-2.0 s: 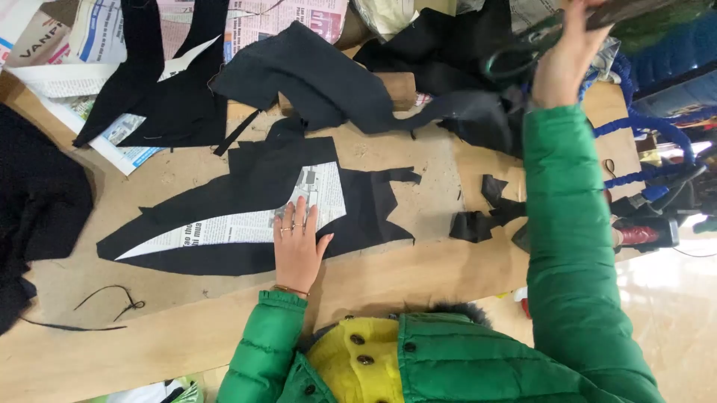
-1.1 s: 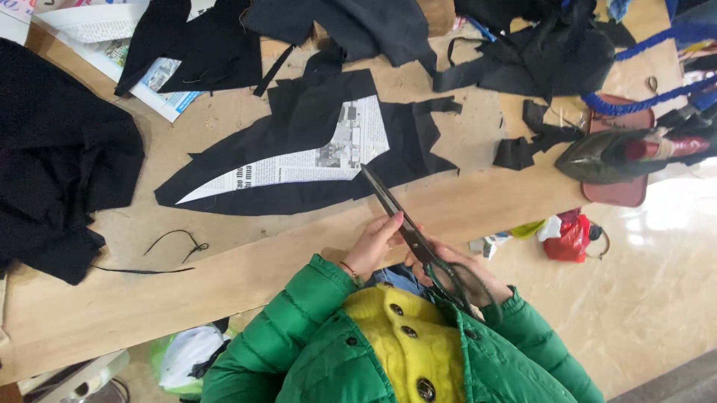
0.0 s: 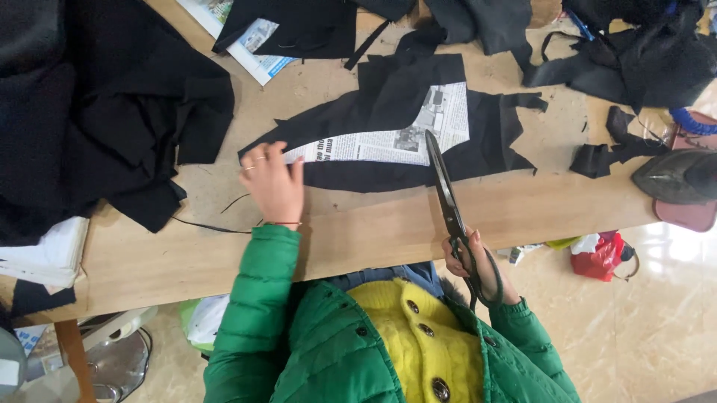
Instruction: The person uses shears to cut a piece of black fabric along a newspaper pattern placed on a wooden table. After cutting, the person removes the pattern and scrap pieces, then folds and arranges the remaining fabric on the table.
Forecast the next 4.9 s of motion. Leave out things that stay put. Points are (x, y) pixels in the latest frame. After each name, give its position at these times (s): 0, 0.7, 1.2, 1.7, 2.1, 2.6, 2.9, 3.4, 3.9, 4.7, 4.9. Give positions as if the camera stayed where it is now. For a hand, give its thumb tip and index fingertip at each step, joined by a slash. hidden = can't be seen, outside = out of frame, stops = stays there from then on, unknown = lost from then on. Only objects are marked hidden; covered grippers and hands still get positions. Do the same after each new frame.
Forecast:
large dark tailor's shears: (457, 227) (453, 229) (481, 242) (519, 267) (502, 242) (496, 223) (489, 201) (490, 181) (484, 162) (555, 215) (585, 192)
left hand: (300, 159)/(284, 147) (281, 154)/(266, 159) (335, 161)/(320, 146) (447, 221)/(461, 189) (457, 215)/(472, 182) (459, 210)/(464, 176) (457, 210)/(465, 177) (455, 211)/(465, 175) (454, 211)/(465, 174) (457, 222)/(473, 186) (477, 208)/(477, 168)
right hand: (475, 229)/(442, 225) (468, 230)/(442, 221) (500, 240)/(461, 223) (549, 276)/(507, 254) (519, 245)/(494, 222) (503, 222)/(486, 207) (494, 207)/(484, 191) (488, 180)/(481, 168) (484, 164)/(478, 154) (567, 217)/(531, 218) (598, 202)/(581, 219)

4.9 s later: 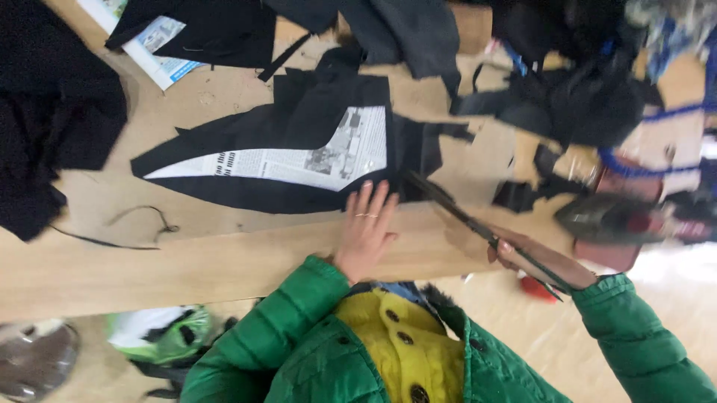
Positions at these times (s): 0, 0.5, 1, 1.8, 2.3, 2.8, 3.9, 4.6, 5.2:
large dark tailor's shears: (491, 235) (500, 158) (486, 137) (466, 129) (457, 127) (448, 129) (440, 175) (434, 197) (416, 200)
left hand: (397, 237)/(395, 197) (383, 209)/(351, 183) (386, 208)/(357, 179) (395, 212)/(369, 186) (395, 211)/(370, 186) (396, 213)/(370, 186) (370, 213)/(346, 203) (366, 217)/(342, 203) (362, 220)/(338, 203)
right hand: (498, 247)/(487, 261) (507, 163)/(471, 153) (489, 148)/(454, 140) (469, 144)/(433, 135) (461, 147)/(425, 138) (454, 147)/(418, 140) (455, 180)/(447, 192) (447, 202)/(436, 210) (426, 210)/(418, 201)

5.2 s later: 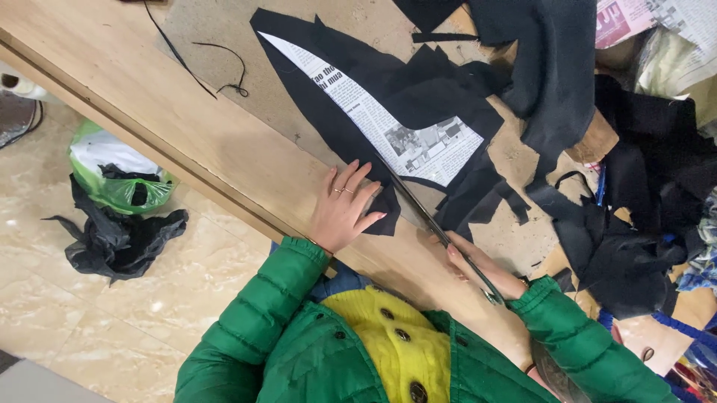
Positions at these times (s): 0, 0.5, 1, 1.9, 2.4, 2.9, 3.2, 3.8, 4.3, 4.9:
large dark tailor's shears: (439, 233) (434, 219) (420, 199) (399, 162) (387, 146) (368, 127) (357, 116) (344, 103) (361, 170) (538, 240)
left hand: (387, 212)/(380, 183) (373, 207)/(366, 179) (367, 200)/(357, 166) (364, 195)/(353, 161) (363, 195)/(351, 162) (362, 194)/(351, 161) (362, 194)/(351, 161) (362, 193)/(350, 160) (362, 195)/(350, 169) (428, 218)/(426, 178)
right hand: (444, 245)/(436, 235) (437, 223)/(423, 231) (421, 200)/(411, 216) (393, 165)/(398, 188) (374, 142)/(383, 170) (354, 124)/(375, 142) (350, 115)/(368, 141) (331, 102)/(350, 128) (333, 196)/(349, 165) (545, 254)/(518, 227)

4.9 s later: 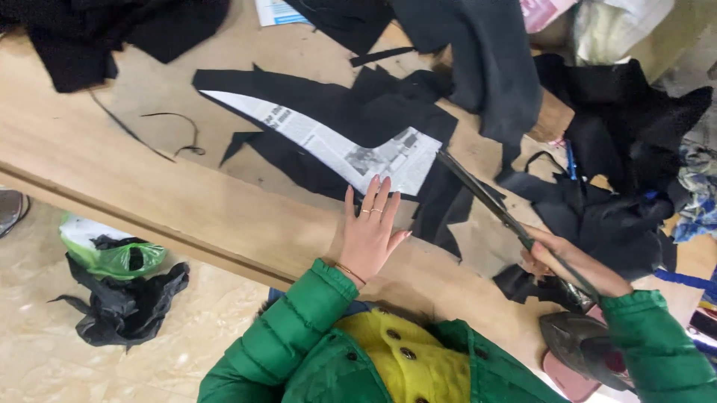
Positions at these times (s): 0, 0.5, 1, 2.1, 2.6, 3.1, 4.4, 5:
large dark tailor's shears: (520, 231) (531, 188) (517, 173) (533, 178) (500, 173) (519, 163) (501, 82) (500, 83)
left hand: (410, 231)/(398, 193) (430, 191)/(410, 156) stops
right hand: (529, 245)/(499, 221) (552, 199)/(511, 187) (516, 179)/(499, 163) (548, 195)/(550, 204) (506, 179)/(482, 179) (535, 177)/(504, 161) (509, 99)/(482, 87) (507, 104)/(477, 85)

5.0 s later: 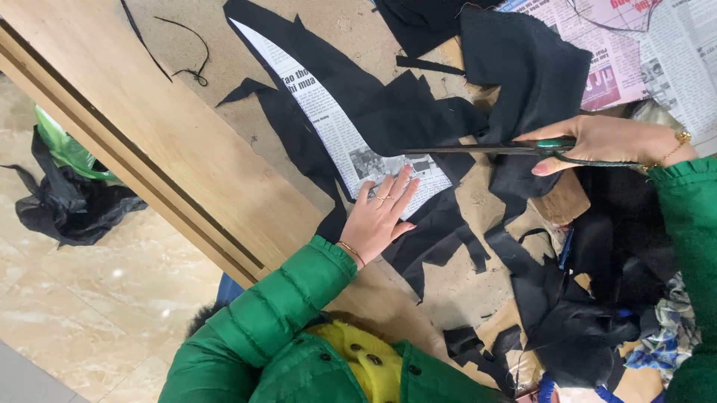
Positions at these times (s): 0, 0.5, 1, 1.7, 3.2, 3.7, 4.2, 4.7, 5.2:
large dark tailor's shears: (536, 148) (536, 146) (542, 145) (546, 153) (507, 185) (490, 204) (467, 215) (451, 213) (437, 207)
left hand: (415, 225)/(417, 179) (415, 225)/(416, 179) (415, 224)/(417, 178) (416, 224)/(417, 179) (418, 224)/(418, 179) (418, 223)/(418, 178) (414, 225)/(414, 181) (404, 219)/(407, 192) (324, 142)/(322, 107)
right hand: (534, 172)/(512, 139) (533, 171)/(512, 139) (535, 173)/(517, 134) (540, 177)/(518, 139) (501, 204)/(483, 181) (484, 218)/(467, 200) (449, 218)/(447, 203) (435, 220)/(435, 200) (428, 212)/(425, 211)

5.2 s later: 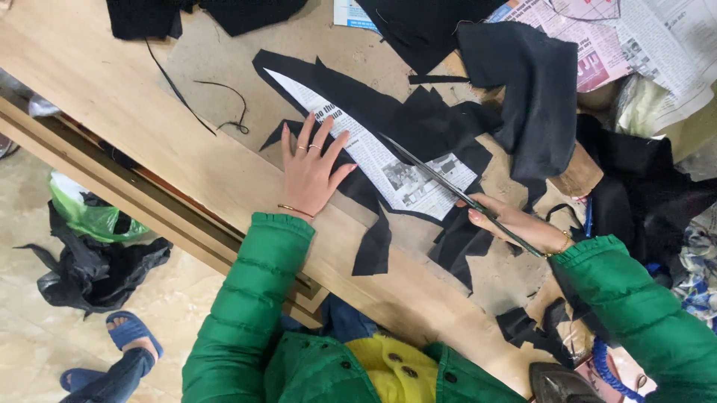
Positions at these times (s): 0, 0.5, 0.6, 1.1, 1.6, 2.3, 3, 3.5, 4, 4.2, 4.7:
large dark tailor's shears: (470, 203) (451, 193) (444, 186) (436, 175) (430, 158) (440, 148) (487, 195) (453, 161) (469, 172) (500, 200) (550, 231)
left hand: (355, 164)/(348, 134) (353, 164)/(339, 131) (353, 163)/(339, 129) (349, 152)/(327, 118) (339, 140)/(316, 111) stops
right hand: (466, 208)/(458, 208) (445, 196)/(441, 197) (433, 189)/(430, 185) (419, 177)/(418, 171) (413, 163)/(414, 152) (443, 158)/(424, 156) (497, 202)/(466, 193) (466, 174)/(437, 158) (481, 176)/(443, 167) (512, 209)/(485, 191) (558, 242)/(540, 222)

